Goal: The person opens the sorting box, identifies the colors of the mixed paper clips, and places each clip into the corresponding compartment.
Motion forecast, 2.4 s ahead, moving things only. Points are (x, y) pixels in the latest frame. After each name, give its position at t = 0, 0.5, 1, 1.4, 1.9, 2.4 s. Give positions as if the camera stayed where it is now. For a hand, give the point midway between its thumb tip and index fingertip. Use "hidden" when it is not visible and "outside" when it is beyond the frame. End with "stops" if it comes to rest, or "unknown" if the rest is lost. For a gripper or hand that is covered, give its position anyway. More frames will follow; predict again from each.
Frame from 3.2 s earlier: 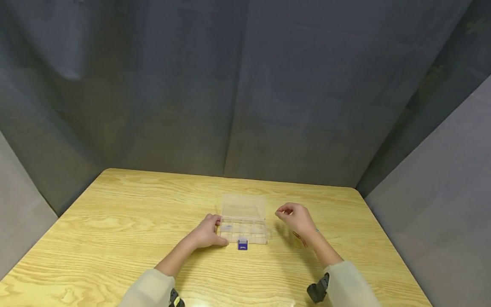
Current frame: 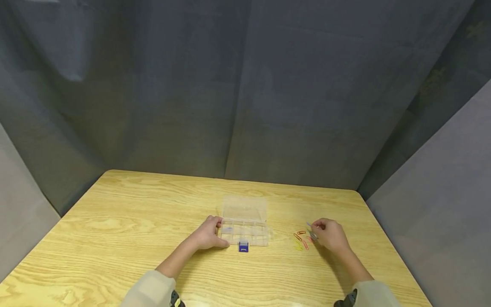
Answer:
blue paper clip: (309, 224) (298, 222) (287, 221) (279, 220) (268, 219) (253, 220)
right hand: (318, 224) (307, 222) (296, 221) (288, 220) (277, 220) (263, 221)

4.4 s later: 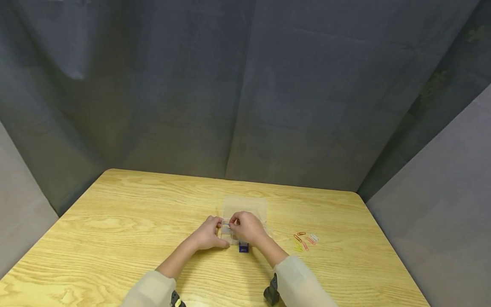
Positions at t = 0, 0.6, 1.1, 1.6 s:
right hand: (238, 223) (238, 223) (241, 221) (254, 221)

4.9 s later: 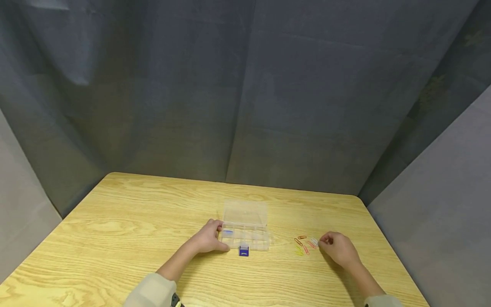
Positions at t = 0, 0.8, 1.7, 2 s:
white paper clip: (315, 241) (315, 241) (311, 234) (307, 232)
right hand: (324, 240) (324, 240) (321, 233) (318, 231)

